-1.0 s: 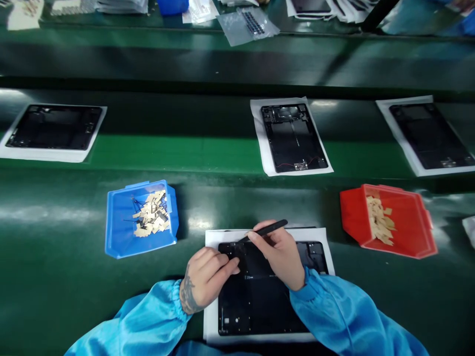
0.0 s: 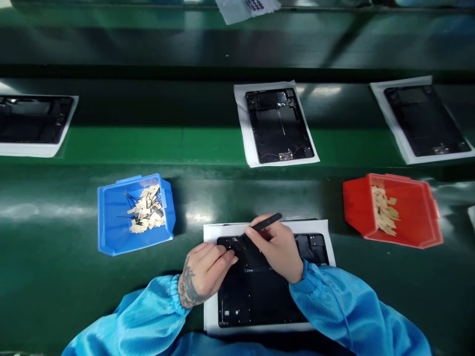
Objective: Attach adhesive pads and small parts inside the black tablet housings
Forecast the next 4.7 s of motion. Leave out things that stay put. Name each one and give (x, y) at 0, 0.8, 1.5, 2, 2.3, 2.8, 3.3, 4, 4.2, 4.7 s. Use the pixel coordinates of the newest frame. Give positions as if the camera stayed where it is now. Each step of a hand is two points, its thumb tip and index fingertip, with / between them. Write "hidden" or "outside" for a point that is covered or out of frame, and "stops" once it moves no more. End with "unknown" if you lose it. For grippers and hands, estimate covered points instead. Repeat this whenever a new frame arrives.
black tweezers: (263, 224) (262, 227) (270, 239) (267, 235) (263, 233) (270, 242) (271, 228) (274, 231) (279, 234) (283, 239)
left hand: (231, 259)/(235, 254) (233, 254)/(235, 240) (236, 258)/(234, 240) (234, 260)/(237, 241) (235, 261)/(240, 244) (237, 261)/(241, 244) (237, 264)/(243, 247) (238, 263)/(244, 244) (242, 264)/(246, 242) (238, 266)/(246, 245)
right hand: (248, 228)/(251, 228) (247, 230)/(250, 230) (257, 237)/(257, 234) (254, 235)/(253, 235) (250, 237)/(253, 239) (255, 242)/(256, 239) (259, 229)/(262, 228) (259, 232)/(260, 231) (266, 234)/(266, 232) (266, 238)/(271, 236)

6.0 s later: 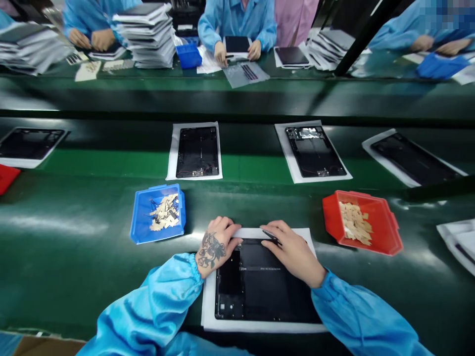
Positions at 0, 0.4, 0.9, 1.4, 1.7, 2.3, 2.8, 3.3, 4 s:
black tweezers: (272, 237) (264, 234) (272, 243) (325, 142) (343, 129) (378, 103) outside (341, 212) (286, 237)
black tablet housing on white sheet: (267, 281) (267, 278) (264, 283) (245, 275) (252, 279) (251, 164) (244, 145) (217, 149) (217, 149)
black tablet housing on white sheet: (314, 151) (314, 151) (314, 151) (314, 151) (330, 137) (348, 121) (369, 145) (334, 283) (273, 280)
left hand: (241, 238)/(241, 228) (243, 233)/(241, 236) (255, 244)/(255, 248) (232, 235)/(232, 243) (236, 242)/(236, 248) (247, 133)/(246, 137) (247, 101)/(254, 108) (255, 259)/(270, 276) (154, 215)/(160, 213)
right hand: (267, 239)/(261, 230) (269, 236)/(269, 238) (273, 244)/(270, 246) (314, 139)/(321, 143) unknown

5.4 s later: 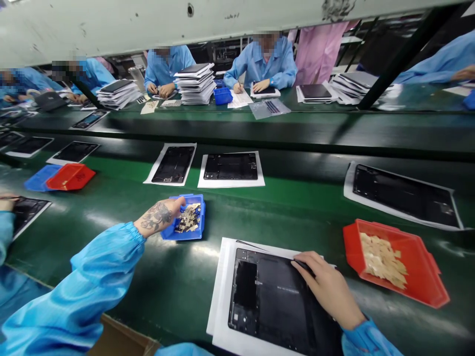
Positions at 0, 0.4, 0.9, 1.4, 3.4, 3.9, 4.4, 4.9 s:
black tweezers: (303, 265) (323, 275) (433, 306) (442, 306) (448, 296) (463, 308) (445, 310) (429, 302)
small flex cable part: hidden (257, 250) (392, 283) (396, 278) hidden (412, 273) (407, 277) (383, 268)
left hand: (178, 211)/(182, 210) (248, 246)/(244, 254) (387, 280)/(399, 251) (408, 281)/(395, 283) (409, 254)/(409, 269) (422, 277)/(411, 281) (418, 283)/(415, 289) (386, 266)/(382, 271)
right hand: (296, 264)/(294, 263) (305, 269)/(300, 275) (400, 289)/(387, 291) (408, 289)/(396, 288) (418, 285)/(411, 284) (424, 285)/(417, 287) (409, 284)/(398, 282) (410, 287)/(400, 285)

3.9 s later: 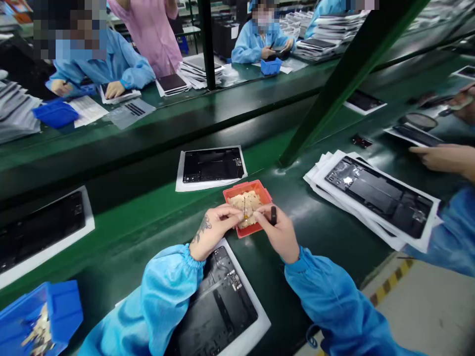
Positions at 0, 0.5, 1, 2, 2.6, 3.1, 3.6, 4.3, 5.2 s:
black tweezers: (273, 216) (268, 225) (266, 222) (142, 343) (139, 349) (257, 187) (257, 189) (259, 187) (146, 291)
small flex cable part: (247, 213) (246, 218) (233, 222) (114, 316) (115, 316) (119, 314) (116, 312) (116, 313) (121, 305)
left hand: (246, 216)/(247, 220) (246, 221)/(250, 224) (233, 220)/(235, 224) (104, 319)/(123, 300) (104, 320)/(123, 301) (107, 315)/(129, 297) (105, 313)/(125, 296) (106, 313)/(126, 297) (111, 306)/(130, 290)
right hand: (256, 215)/(256, 217) (250, 221)/(247, 223) (256, 219)/(253, 221) (141, 331)/(116, 334) (136, 349)/(118, 353) (250, 190)/(258, 193) (248, 192)/(257, 195) (251, 194)/(254, 192) (137, 306)/(137, 292)

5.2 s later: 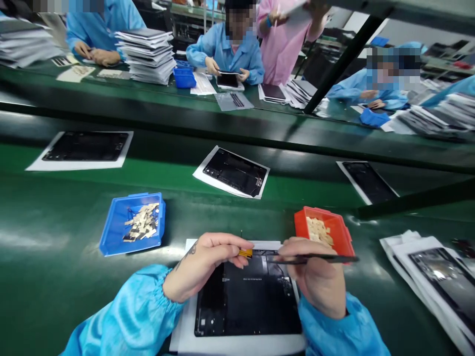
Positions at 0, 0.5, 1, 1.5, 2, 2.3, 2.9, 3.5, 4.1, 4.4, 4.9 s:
black tweezers: (312, 259) (301, 273) (296, 285) (315, 248) (274, 243) (254, 234) (239, 238) (240, 243) stops
small flex cable part: (246, 252) (246, 251) (247, 252) (268, 253) (249, 256) (238, 248) (221, 250) (221, 255) stops
left hand: (240, 248)/(252, 245) (239, 246)/(251, 243) (239, 249)/(252, 246) (218, 239)/(220, 241) (216, 251)/(216, 254) (219, 255)/(218, 258) (216, 259)/(222, 254) (213, 267)/(220, 260) (212, 266)/(220, 258) (211, 266)/(219, 258) (213, 263)/(216, 250)
right hand: (312, 266)/(281, 253) (278, 273)/(277, 264) (262, 269)/(263, 271) (292, 244)/(294, 242) (264, 244)/(267, 244) (249, 232)/(251, 233) (232, 237)/(235, 237) (231, 243)/(233, 244) (230, 243)/(231, 244) stops

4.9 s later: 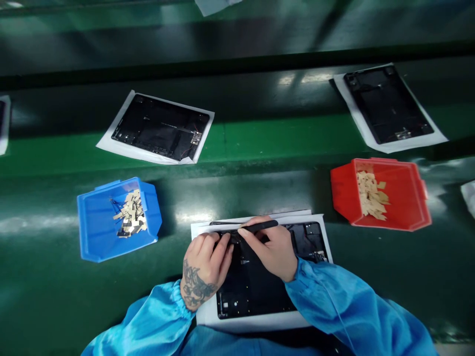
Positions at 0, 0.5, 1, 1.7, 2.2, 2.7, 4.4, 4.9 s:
black tweezers: (257, 227) (253, 234) (266, 230) (265, 223) (275, 229) (261, 240) hidden (222, 132)
black tablet housing on white sheet: (272, 270) (272, 270) (272, 270) (272, 270) (272, 270) (272, 270) (237, 160) (187, 109)
black tablet housing on white sheet: (160, 128) (160, 128) (160, 128) (160, 128) (160, 128) (160, 128) hidden (76, 137)
right hand: (242, 230)/(245, 229) (244, 235)/(246, 233) (252, 233)/(252, 231) (253, 225)/(256, 224) (262, 230)/(262, 227) (247, 242)/(248, 240) (254, 116)/(252, 118) (205, 132)/(212, 142)

